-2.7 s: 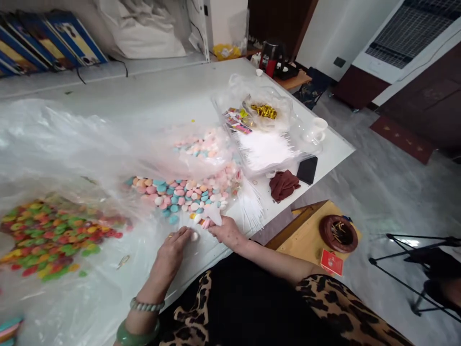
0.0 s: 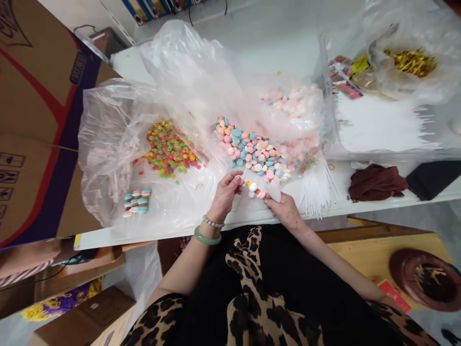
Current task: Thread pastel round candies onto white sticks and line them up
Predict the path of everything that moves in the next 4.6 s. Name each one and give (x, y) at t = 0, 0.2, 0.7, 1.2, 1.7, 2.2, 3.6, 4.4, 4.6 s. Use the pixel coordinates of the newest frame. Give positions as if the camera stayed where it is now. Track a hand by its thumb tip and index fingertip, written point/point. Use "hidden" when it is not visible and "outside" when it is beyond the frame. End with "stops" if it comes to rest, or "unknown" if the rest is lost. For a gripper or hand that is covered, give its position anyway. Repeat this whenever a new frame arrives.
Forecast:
pink and white candy skewer: (255, 189) (248, 193) (249, 193) (249, 193) (247, 193) (224, 178) (174, 191) (133, 214) (137, 211)
bundle of white sticks: (272, 189) (263, 192) (263, 192) (257, 189) (260, 188) (247, 184) (190, 189) (199, 197) (197, 199)
pink round candy: (240, 179) (236, 183) (239, 183) (232, 180) (223, 176) (215, 172) (164, 186) hidden hidden
left hand: (241, 178)/(242, 173) (236, 178)/(240, 177) (238, 181)/(242, 178) (245, 183)/(249, 186) (240, 182)/(242, 185) (230, 194)/(236, 189) (175, 203)/(187, 202) (142, 216)/(144, 218) (160, 210)/(167, 210)
right hand: (265, 201)/(264, 202) (260, 203)/(258, 204) (259, 202)/(258, 203) (252, 198)/(252, 197) (255, 202)/(255, 201) (236, 192)/(236, 192) (182, 204)/(185, 200) (194, 212)/(199, 208) (190, 216)/(195, 215)

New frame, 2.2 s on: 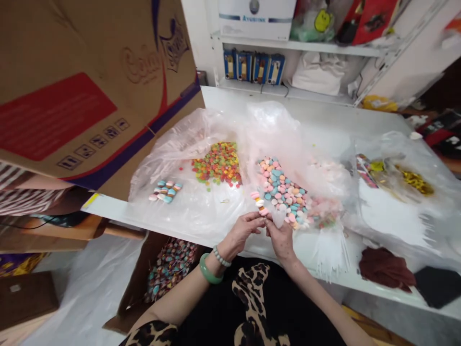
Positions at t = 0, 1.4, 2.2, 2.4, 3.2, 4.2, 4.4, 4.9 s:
pink and white candy skewer: (260, 204) (212, 196) (159, 200) (163, 199) stops
bundle of white sticks: (277, 217) (226, 201) (231, 211) (233, 212) (301, 226) (308, 223) (293, 230) (308, 229)
white skewer stick: hidden hidden hidden hidden hidden hidden (287, 252) (302, 253)
pink round candy: (255, 196) (207, 189) hidden hidden hidden hidden hidden hidden
left hand: (265, 219)/(267, 217) (214, 206)/(219, 211) (168, 205)/(166, 208) (194, 207)/(196, 210) (255, 214)/(255, 213) (265, 216)/(261, 220) (277, 217)/(274, 222) (264, 206)/(264, 202)
right hand: (266, 220)/(264, 220) (215, 210)/(215, 207) (223, 222)/(224, 220) (223, 224)/(223, 225) (276, 221)/(273, 222) (291, 226)/(289, 227) (284, 235)/(280, 235) (294, 234)/(292, 235)

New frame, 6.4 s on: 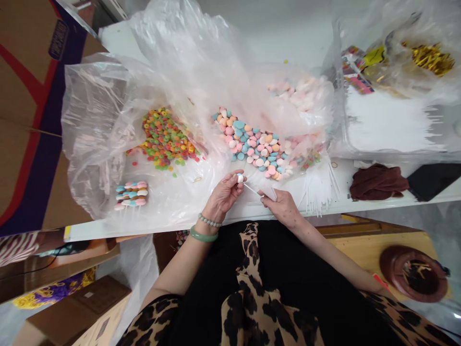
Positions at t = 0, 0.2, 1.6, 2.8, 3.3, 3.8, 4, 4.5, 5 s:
bundle of white sticks: (269, 190) (267, 189) (256, 180) (258, 180) (245, 189) (251, 189) (252, 188) (251, 189) (245, 188)
white skewer stick: (253, 190) (253, 190) (246, 187) (247, 187) (233, 192) (239, 191) (239, 193) (238, 194) (236, 191)
white and blue round candy: (240, 179) (242, 179) (244, 186) (245, 187) (231, 192) (237, 192) stops
red gummy candy: hidden hidden hidden (203, 166) (214, 184) (226, 185) (226, 189) (227, 192) (247, 181)
left hand: (239, 176)/(241, 173) (241, 176)/(244, 173) (196, 183)/(200, 182) (204, 171)/(207, 175) (211, 177)/(215, 183) (223, 181)/(229, 185) (222, 184)/(226, 184) (224, 185)/(226, 184) (232, 185)/(229, 191)
right hand: (262, 199)/(257, 197) (262, 198)/(258, 195) (250, 193)/(250, 193) (250, 194)/(251, 193) (238, 199)/(237, 199) (244, 199)/(243, 200) (244, 200)/(244, 201) (243, 201)/(242, 201) (241, 196)/(240, 200)

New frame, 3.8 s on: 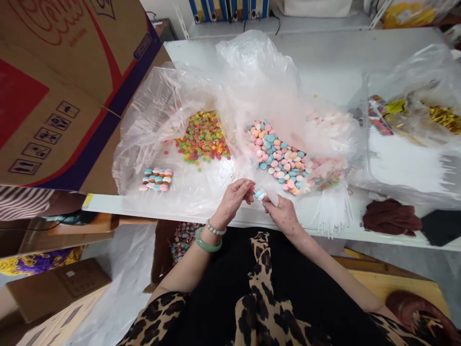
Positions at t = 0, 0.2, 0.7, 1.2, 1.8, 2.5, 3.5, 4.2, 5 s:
bundle of white sticks: (272, 195) (273, 195) (272, 196) (267, 193) (311, 186) (304, 190) (306, 190) (303, 190) (300, 192)
white skewer stick: (261, 195) (260, 197) (258, 198) (259, 194) (294, 186) (289, 190) (291, 191) (288, 191) (287, 193)
white and blue round candy: (260, 195) (259, 196) (258, 197) (259, 194) (294, 186) (289, 190) (291, 191) (288, 191) (287, 193)
red gummy candy: (253, 186) (251, 190) (251, 193) (270, 188) (291, 182) (285, 185) (287, 186) (285, 186) (283, 189)
left hand: (252, 182)/(254, 187) (250, 185)/(251, 186) (251, 186)/(250, 186) (258, 187)/(253, 193) (272, 179)/(273, 173) (258, 185)/(256, 184) (274, 192)/(276, 192) (267, 205)/(276, 200) (268, 206)/(275, 200)
right hand: (265, 203)/(262, 204) (264, 205)/(263, 205) (263, 205)/(261, 205) (263, 200)/(261, 203) (293, 192)/(294, 193) (291, 196)/(290, 197) (292, 197)/(292, 198) (289, 198)/(290, 199) (287, 199)/(288, 201)

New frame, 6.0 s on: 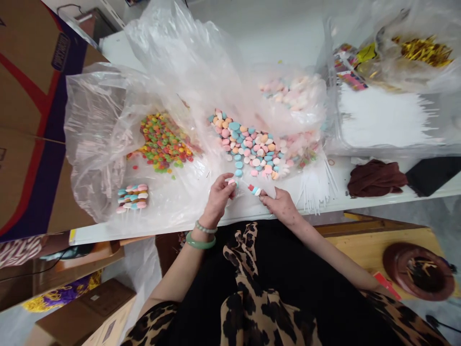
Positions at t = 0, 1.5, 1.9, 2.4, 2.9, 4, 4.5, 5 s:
bundle of white sticks: (269, 187) (253, 182) (261, 183) (262, 181) (258, 182) (259, 182) (257, 185) (253, 193)
white skewer stick: (256, 191) (247, 189) (247, 188) (246, 185) (244, 186) (245, 187) (241, 192) (236, 199)
white and blue round candy: (256, 191) hidden (250, 190) (250, 188) (247, 188) (248, 189) (245, 194) (242, 201)
red gummy candy: (251, 187) hidden (246, 188) (246, 186) (243, 186) (244, 187) (241, 192) (237, 199)
pink and white round candy: (231, 181) hidden (243, 186) (242, 183) (239, 183) (239, 183) (236, 188) (232, 197)
left hand: (237, 182)/(235, 175) (245, 186)/(248, 180) (179, 176)/(184, 172) (167, 171)/(174, 168) (175, 179)/(177, 176) (170, 177)/(171, 175) (167, 177)/(168, 177) (219, 189)/(225, 187)
right hand: (261, 198)/(261, 198) (249, 192)/(251, 195) (250, 194)/(254, 194) (250, 193)/(254, 193) (248, 193)/(251, 193) (249, 194)/(253, 194) (246, 199)/(250, 199) (245, 206)/(247, 206)

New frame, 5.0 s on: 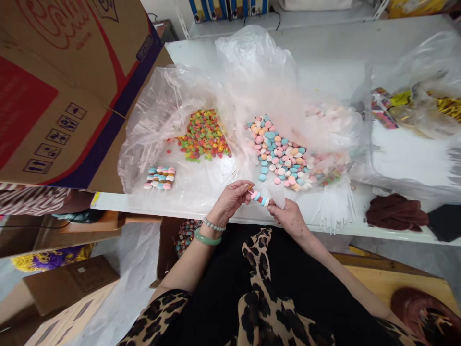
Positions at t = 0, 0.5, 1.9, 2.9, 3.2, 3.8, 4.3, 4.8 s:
bundle of white sticks: (277, 197) (279, 200) (284, 193) (306, 190) (301, 190) (290, 197) (289, 197) (284, 197)
white skewer stick: (260, 199) (264, 200) (274, 196) (289, 188) (285, 188) (275, 195) stops
white and blue round candy: (265, 202) (268, 205) (275, 197) (292, 191) (288, 193) (279, 199) stops
red gummy candy: (261, 199) (264, 201) hidden hidden hidden (275, 196) (275, 196) hidden
pink and white round candy: (256, 196) (259, 197) hidden (287, 184) (282, 185) (272, 193) stops
orange gummy candy: (250, 189) (256, 194) hidden (284, 180) (280, 181) (268, 188) stops
left hand: (250, 185)/(252, 186) (256, 190)/(259, 191) (276, 190)/(276, 191) (267, 177)/(270, 175) (267, 181)/(272, 179) (266, 176)/(265, 177) (263, 178)/(262, 179) (266, 182)/(269, 182)
right hand: (268, 207)/(268, 207) (271, 210)/(271, 211) (276, 203)/(276, 205) (293, 197)/(292, 198) (289, 198)/(289, 199) (283, 206)/(282, 208) (282, 205)/(281, 206) (278, 203)/(278, 207)

